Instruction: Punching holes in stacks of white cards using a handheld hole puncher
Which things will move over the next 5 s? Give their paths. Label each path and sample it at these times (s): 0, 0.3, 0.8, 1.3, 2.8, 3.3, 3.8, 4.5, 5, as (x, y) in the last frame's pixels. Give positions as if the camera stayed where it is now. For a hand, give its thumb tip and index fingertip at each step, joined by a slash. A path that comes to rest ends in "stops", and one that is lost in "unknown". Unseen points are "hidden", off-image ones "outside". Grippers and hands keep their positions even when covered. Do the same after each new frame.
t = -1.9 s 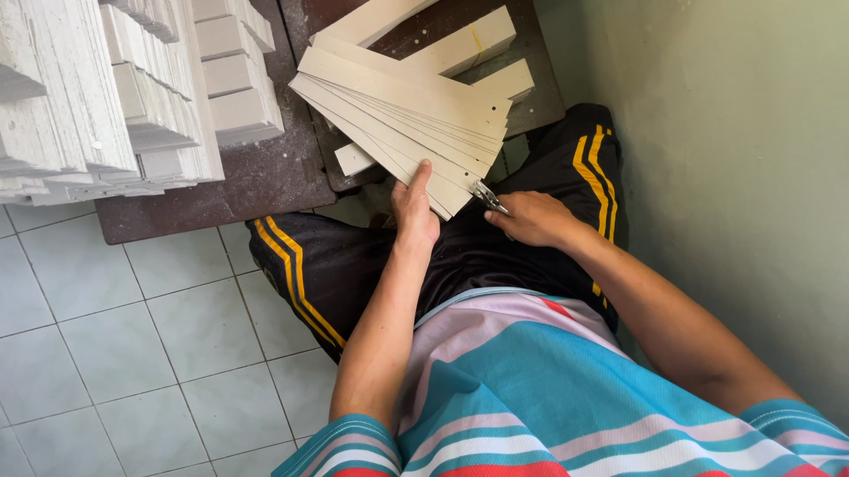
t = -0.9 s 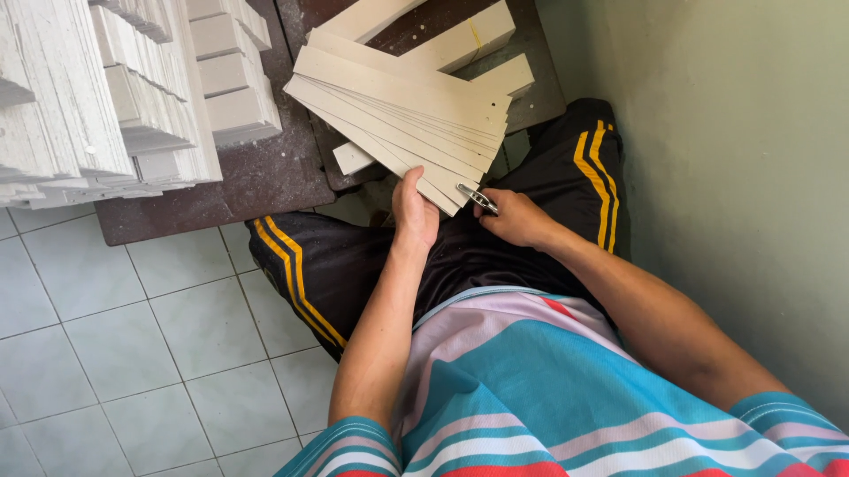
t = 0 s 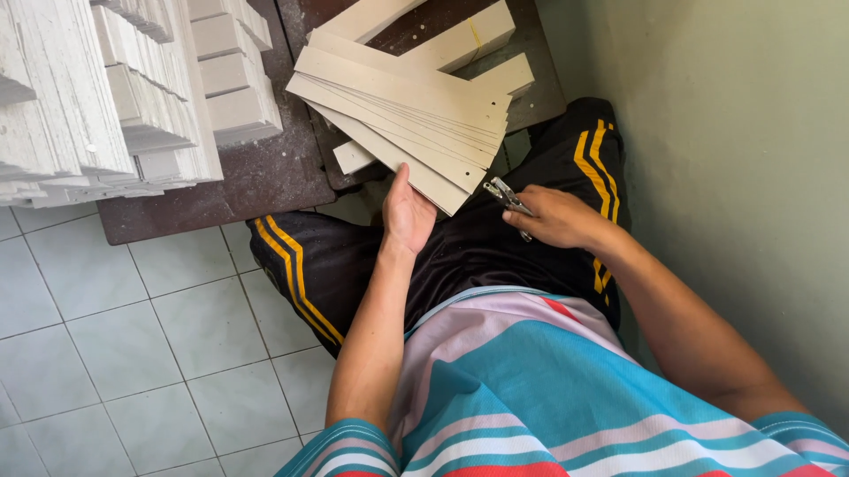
metal handheld hole puncher: (508, 199) (499, 204) (479, 209) (473, 204) (486, 205) (468, 204) (476, 194) (479, 208) (471, 204)
left hand: (404, 157)/(419, 149) (412, 163)/(420, 155) (411, 167)/(415, 165) (416, 162)/(422, 158) (413, 170)/(415, 168) (415, 166)/(417, 162) (425, 168)/(422, 164) (425, 159)/(419, 155) (416, 159)/(415, 153)
right hand: (506, 215)/(522, 221) (501, 219)/(511, 226) (478, 221)/(482, 226) (470, 225)/(471, 220) (487, 219)/(494, 223) (464, 225)/(470, 221) (485, 211)/(498, 207) (478, 223)/(487, 225) (470, 224)/(469, 220)

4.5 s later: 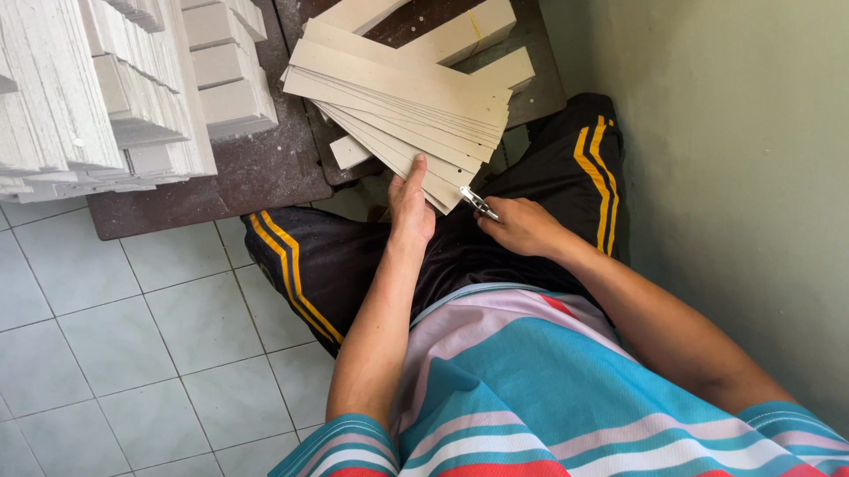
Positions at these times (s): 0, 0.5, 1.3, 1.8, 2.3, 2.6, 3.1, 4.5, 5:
left hand: (424, 154)/(418, 150) (415, 154)/(414, 148) (409, 150)/(412, 146) (406, 159)/(414, 152) (398, 160)/(410, 149) (405, 160)/(412, 155) (408, 161)/(413, 160) (421, 155)/(418, 155) (422, 159)/(418, 157)
right hand: (478, 220)/(487, 222) (469, 221)/(468, 216) (489, 216)/(495, 221) (494, 214)/(495, 214) (495, 215)/(494, 211) (494, 216)/(493, 212) (469, 221)/(476, 223) (483, 217)/(496, 217) (469, 220)/(476, 224)

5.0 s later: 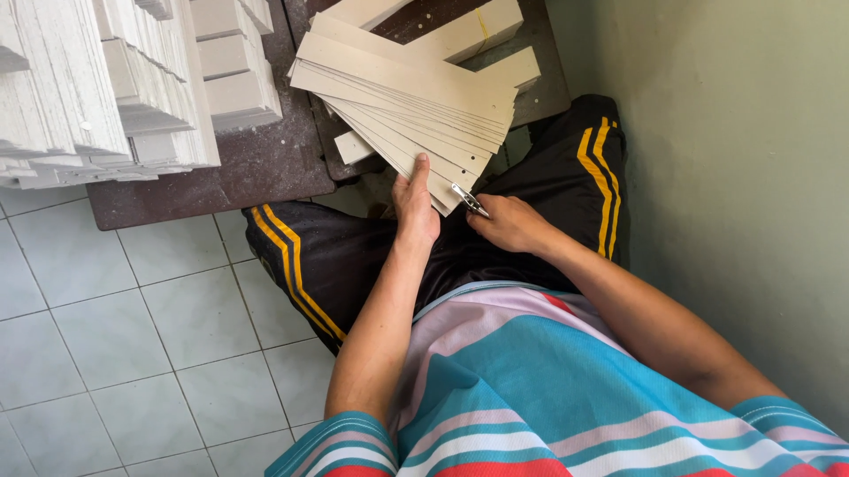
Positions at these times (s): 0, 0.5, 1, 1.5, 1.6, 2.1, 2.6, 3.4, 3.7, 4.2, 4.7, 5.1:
metal handheld hole puncher: (470, 201) (469, 203) (474, 196) (490, 195) (486, 199) (487, 200) (469, 202) (475, 192) (483, 200) (465, 205) (465, 203) (474, 201)
left hand: (425, 156)/(421, 154) (426, 156)/(420, 154) (424, 152)/(422, 144) (423, 159)/(417, 158) (422, 160)/(416, 159) (426, 151)/(421, 152) (423, 154)/(418, 152) (421, 156)/(420, 156) (420, 148)/(420, 150) (420, 149)/(421, 152) (422, 143)/(422, 144) (419, 137)/(420, 142)
right hand: (471, 218)/(478, 223) (468, 217)/(476, 222) (474, 215)/(472, 210) (493, 211)/(506, 213) (487, 217)/(500, 214) (495, 217)/(503, 216) (469, 217)/(478, 221) (474, 211)/(490, 215) (486, 217)/(499, 222) (465, 221)/(478, 225) (461, 221)/(463, 215) (485, 216)/(478, 211)

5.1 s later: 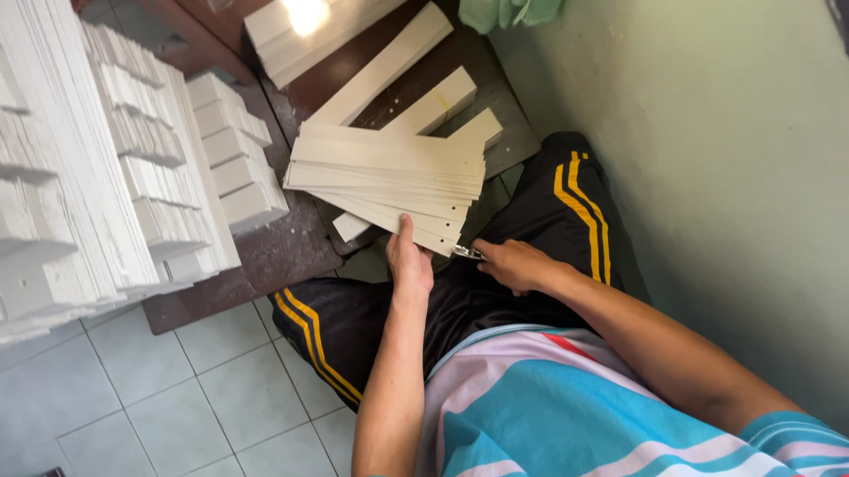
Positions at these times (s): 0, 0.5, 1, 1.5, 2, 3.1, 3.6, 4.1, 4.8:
metal handheld hole puncher: (468, 253) (557, 184) (541, 177) (536, 175) (534, 175) (426, 167) (431, 223) (423, 231) (444, 199)
stack of long white cards: (391, 179) (395, 176) (395, 176) (395, 176) (395, 176) (368, 170) (376, 178) (387, 176) (381, 150)
stack of long white cards: (378, 73) (378, 73) (386, 74) (396, 69) (409, 70) (392, 75) stops
left hand: (405, 209)/(410, 210) (403, 208)/(411, 227) (368, 98)/(353, 70) (378, 96)/(371, 77) (399, 97)/(388, 68) (406, 206)/(372, 209) (419, 212)/(378, 204) (407, 229)/(375, 208) (382, 206)/(364, 196)
right hand: (481, 265)/(475, 261) (561, 191)/(553, 165) (551, 187)/(543, 159) (549, 182)/(540, 155) (547, 182)/(540, 156) (428, 182)/(446, 174) (418, 235)/(428, 242) (410, 243)/(411, 238) (436, 211)/(440, 213)

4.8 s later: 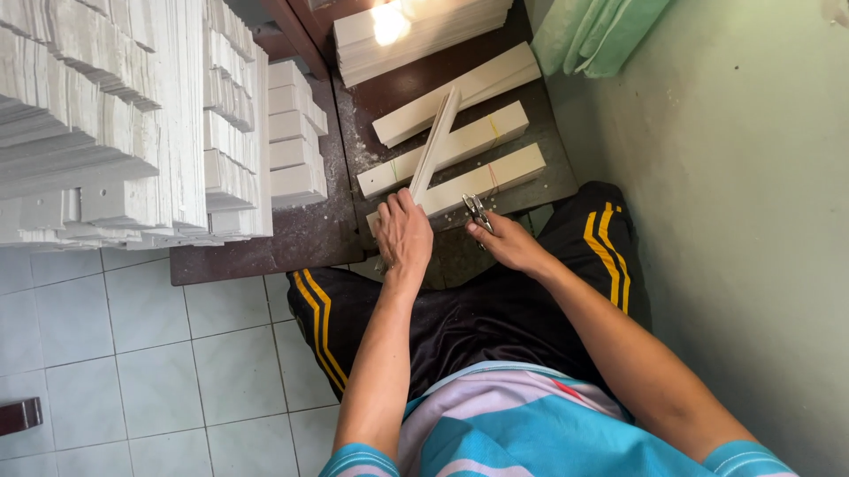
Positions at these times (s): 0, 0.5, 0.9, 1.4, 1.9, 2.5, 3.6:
metal handheld hole puncher: (479, 216) (450, 119) (440, 137) (475, 122) (504, 178) (497, 212) (524, 193)
stack of long white cards: (428, 159) (411, 101) (411, 118) (421, 106) (436, 163) (397, 128) (410, 290)
left hand: (419, 210)/(405, 197) (422, 159)/(412, 152) (428, 164)/(421, 152) (423, 176)/(418, 161) (426, 197)/(416, 185) (431, 194)/(420, 175) (371, 318)/(360, 288)
right hand: (469, 224)/(471, 228) (428, 142)/(421, 141) (419, 155)/(428, 162) (453, 146)/(445, 147) (489, 184)/(481, 190) (483, 221)/(477, 208) (509, 244)/(497, 223)

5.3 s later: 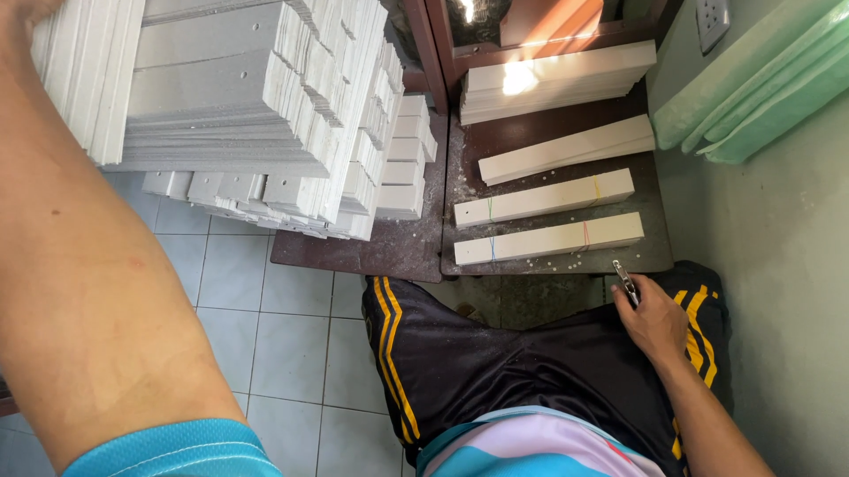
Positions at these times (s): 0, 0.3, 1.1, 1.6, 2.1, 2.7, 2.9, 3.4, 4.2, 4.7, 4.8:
metal handheld hole puncher: (626, 282) (624, 283) (623, 283) (616, 282) (622, 288) (619, 284) (618, 284) (616, 282) (629, 256) (662, 248) (651, 273)
stack of long white cards: (566, 150) (566, 150) (566, 150) (566, 150) (566, 150) (573, 145) (574, 151) (566, 148) (531, 250) (486, 247) (480, 240)
right hand: (614, 289)/(625, 281) (614, 290)/(624, 282) (611, 290)/(621, 282) (607, 288)/(617, 278) (615, 291)/(622, 285) (612, 288)/(619, 280) (612, 287)/(619, 281) (610, 287)/(617, 281) (631, 268)/(643, 269) (654, 267)/(671, 267) (652, 288)/(664, 279)

